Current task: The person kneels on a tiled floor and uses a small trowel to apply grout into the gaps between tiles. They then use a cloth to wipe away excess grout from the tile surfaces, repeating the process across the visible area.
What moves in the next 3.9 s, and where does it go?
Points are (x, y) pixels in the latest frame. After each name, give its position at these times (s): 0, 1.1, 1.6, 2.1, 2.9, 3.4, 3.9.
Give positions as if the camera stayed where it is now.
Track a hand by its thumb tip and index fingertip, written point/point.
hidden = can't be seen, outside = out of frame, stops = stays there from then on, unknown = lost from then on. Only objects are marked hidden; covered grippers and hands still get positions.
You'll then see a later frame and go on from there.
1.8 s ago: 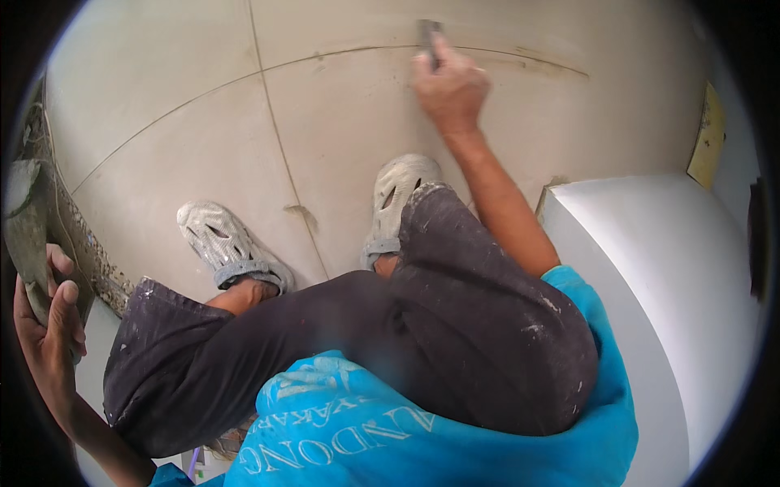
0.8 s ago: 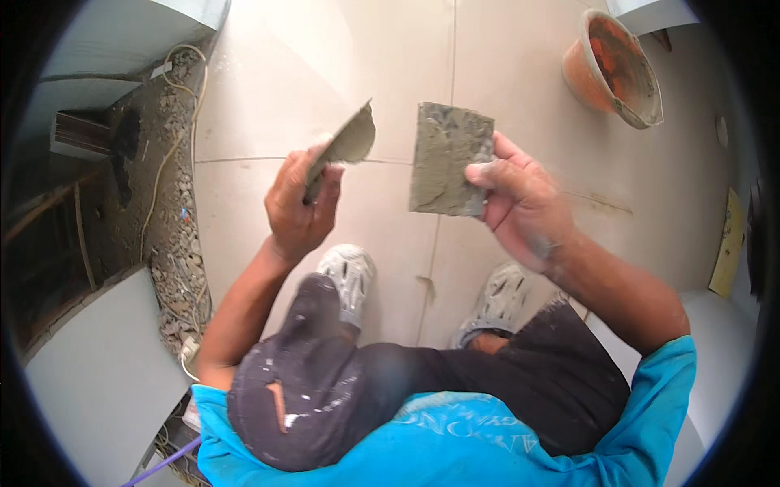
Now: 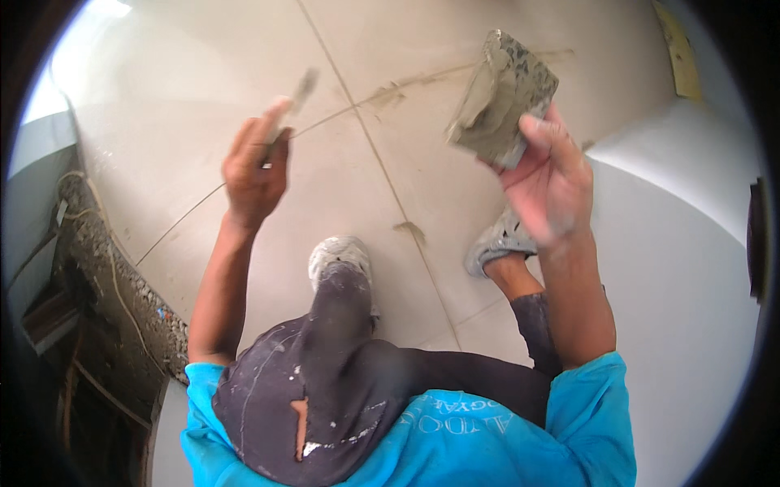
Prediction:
metal putty knife with pale handle: (290, 112) (204, 153) (205, 160) (205, 158) (185, 170) (157, 225) (177, 308)
rectangular dark grout spreader: (502, 100) (368, 113) (451, 94) (390, 102) (417, 83) (419, 80) (324, 138)
left hand: (288, 131)/(285, 102) (222, 154)/(221, 154) (220, 161)/(220, 163) (219, 158)/(220, 160) (212, 161)/(209, 154) (176, 213)/(177, 205) (186, 295)/(198, 290)
right hand: (533, 123)/(514, 78) (375, 131)/(377, 108) (461, 111)/(455, 92) (407, 106)/(412, 96) (422, 101)/(414, 79) (417, 92)/(427, 82) (342, 145)/(323, 130)

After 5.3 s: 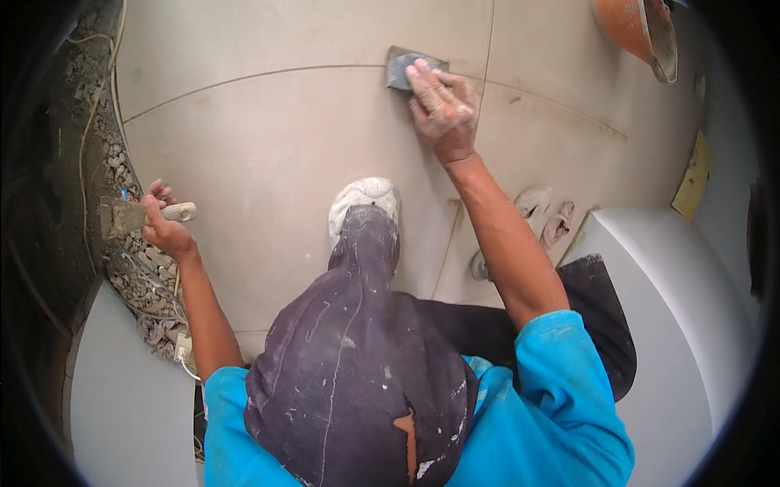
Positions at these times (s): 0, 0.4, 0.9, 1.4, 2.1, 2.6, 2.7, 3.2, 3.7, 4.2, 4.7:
metal putty knife with pale handle: (139, 215) (164, 221) (164, 218) (164, 220) (163, 224) (163, 225) (162, 216) stops
rectangular dark grout spreader: (413, 69) (437, 72) (409, 78) (333, 74) (433, 89) (380, 69) (381, 71) (411, 59) (427, 60) (427, 63) (328, 91)
left hand: (148, 200)/(158, 184) (177, 206)/(188, 203) stops
right hand: (414, 95)/(407, 70) (430, 85)/(440, 67) (421, 100)/(413, 78) (338, 95)/(349, 74) (446, 109)/(450, 91) (380, 96)/(386, 70) (385, 95)/(385, 72) (412, 72)/(416, 49) (424, 76)/(427, 55) (419, 84)/(413, 57) (336, 109)/(339, 84)

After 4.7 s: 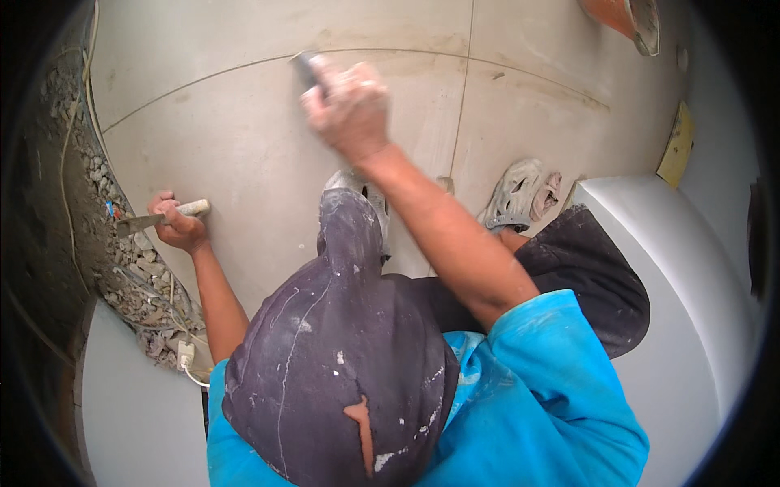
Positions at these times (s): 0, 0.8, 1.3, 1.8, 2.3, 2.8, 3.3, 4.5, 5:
metal putty knife with pale handle: (152, 219) (154, 219) (159, 219) (160, 217) (161, 215) (172, 208) (177, 195) (170, 198) (168, 209)
rectangular dark grout spreader: (310, 73) (294, 46) (200, 80) (189, 121) (191, 84) (125, 116) (119, 106) hidden hidden
left hand: (166, 205)/(177, 206) (170, 201)/(179, 204) (175, 200)/(180, 205) (175, 198)/(180, 202) (177, 195)/(182, 201) (187, 192)/(186, 192) (190, 186)/(189, 189) (185, 186)/(182, 187) (177, 190)/(178, 198)
right hand: (319, 90)/(320, 65) (306, 68)/(294, 44) (222, 103)/(208, 79) (206, 124)/(195, 105) (192, 107)/(197, 81) (131, 124)/(124, 107) (134, 115)/(124, 102) (102, 134)/(95, 139) (110, 94)/(104, 97)

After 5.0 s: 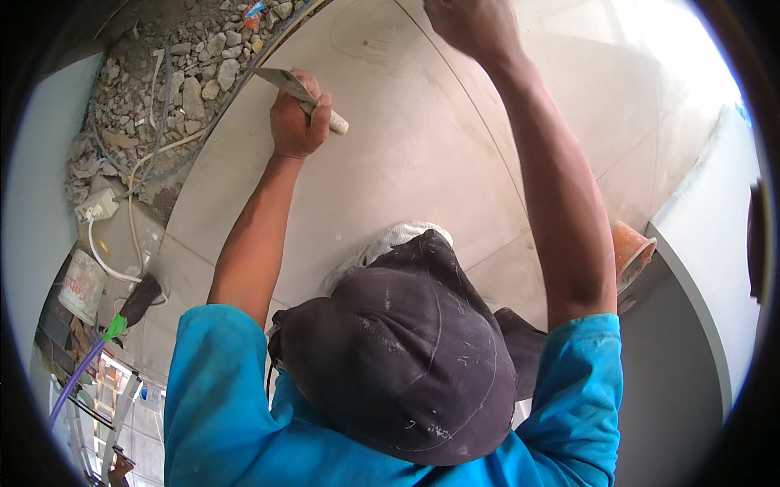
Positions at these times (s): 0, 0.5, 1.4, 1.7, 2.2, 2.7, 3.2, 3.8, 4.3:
metal putty knife with pale handle: (296, 91) (291, 86) (292, 84) (290, 88) (296, 88) (297, 88) (310, 93) (301, 86) (280, 83)
rectangular dark grout spreader: hidden (431, 24) (444, 78) (402, 50) (376, 7) (426, 55) (470, 109) (496, 149) (515, 191)
left hand: (329, 94)/(314, 98) (331, 95)/(315, 101) (329, 92)/(314, 96) (327, 91)/(312, 98) (331, 91)/(318, 96) (331, 93)/(317, 95) (340, 103)/(327, 84) (331, 100)/(328, 88) (307, 79)/(297, 90)
right hand: outside (423, 33)/(425, 22) (466, 90)/(451, 75) (406, 68)/(404, 51) (392, 25)/(384, 14) outside (504, 120)/(474, 103) (519, 161)/(500, 148) (526, 199)/(522, 184)

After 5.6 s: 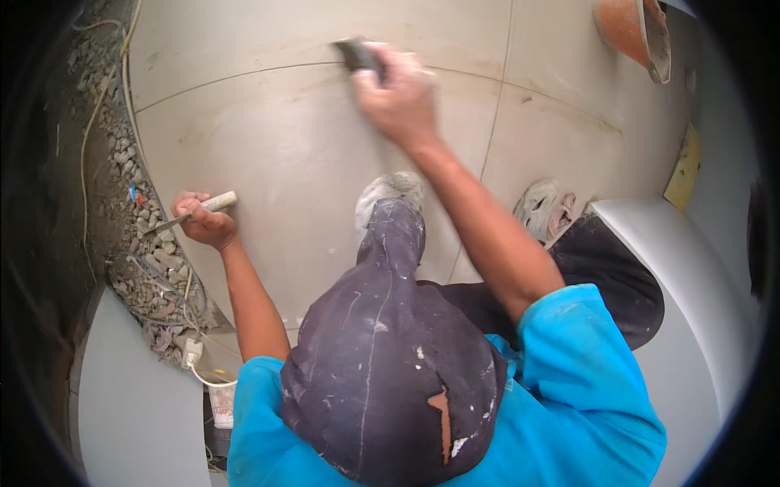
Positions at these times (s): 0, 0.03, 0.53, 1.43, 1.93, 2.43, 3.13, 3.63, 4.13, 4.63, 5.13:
metal putty knife with pale handle: (183, 218) (183, 218) (183, 208) (189, 210) (183, 208) (179, 199) (440, 95) (474, 131) (472, 110) (497, 126) (502, 130)
rectangular dark grout spreader: (360, 58) (389, 59) (480, 70) (371, 35) (478, 78) (541, 119) (553, 118) (570, 118) (520, 124) (604, 156) (597, 196)
left hand: (190, 200)/(199, 205) (190, 198)/(199, 204) (190, 193)/(199, 197) (197, 192)/(203, 198) (193, 192)/(202, 194) (175, 187)/(189, 185) (444, 104)/(441, 119) (463, 134)/(461, 148) (448, 115)/(493, 94) (491, 132)/(480, 140) (503, 123)/(496, 139)
right hand: (352, 75)/(355, 52) (379, 75)/(379, 50) (471, 80)/(482, 61) (370, 48)/(384, 27) (194, 120)/(197, 119) (553, 131)/(538, 119) (567, 119)/(559, 102) (580, 133)/(578, 114) (537, 131)/(527, 104) (615, 173)/(612, 145) (606, 211)/(606, 195)

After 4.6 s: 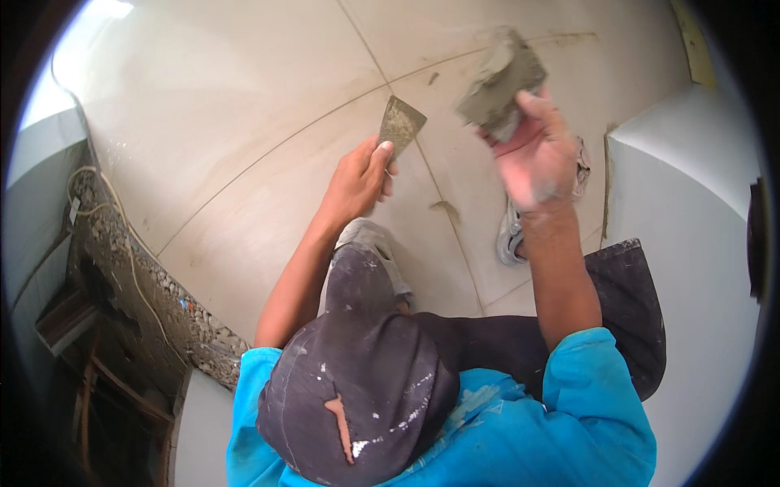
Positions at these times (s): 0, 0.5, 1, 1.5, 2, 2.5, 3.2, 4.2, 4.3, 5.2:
metal putty knife with pale handle: (396, 134) (425, 124) (437, 108) (429, 115) (342, 103) (403, 45) (111, 67) (135, 386) (123, 392) (106, 402)
rectangular dark grout spreader: (502, 85) (564, 131) (560, 119) (527, 113) (425, 83) (487, 70) (257, 56) (159, 306) (152, 304) (119, 325)
pinkish wiping cloth: (581, 168) (581, 168) (581, 168) (581, 168) (581, 168) (581, 168) (616, 114) (588, 28) (530, 12) (584, 34)
left hand: (389, 146)/(392, 157) (420, 118)/(426, 137) (429, 103)/(433, 123) (446, 129)/(432, 148) (402, 104)/(379, 104) (455, 77)/(427, 69) (214, 64)/(183, 71) (146, 383)/(142, 342) (147, 375)/(137, 338) (123, 395)/(113, 347)
right hand: (528, 96)/(510, 61) (586, 145)/(580, 121) (582, 132)/(575, 109) (543, 125)/(542, 108) (458, 122)/(452, 109) (537, 159)/(528, 150) (623, 124)/(618, 116) (553, 27)/(570, 15) (502, 33)/(523, 10) (555, 37)/(566, 20)

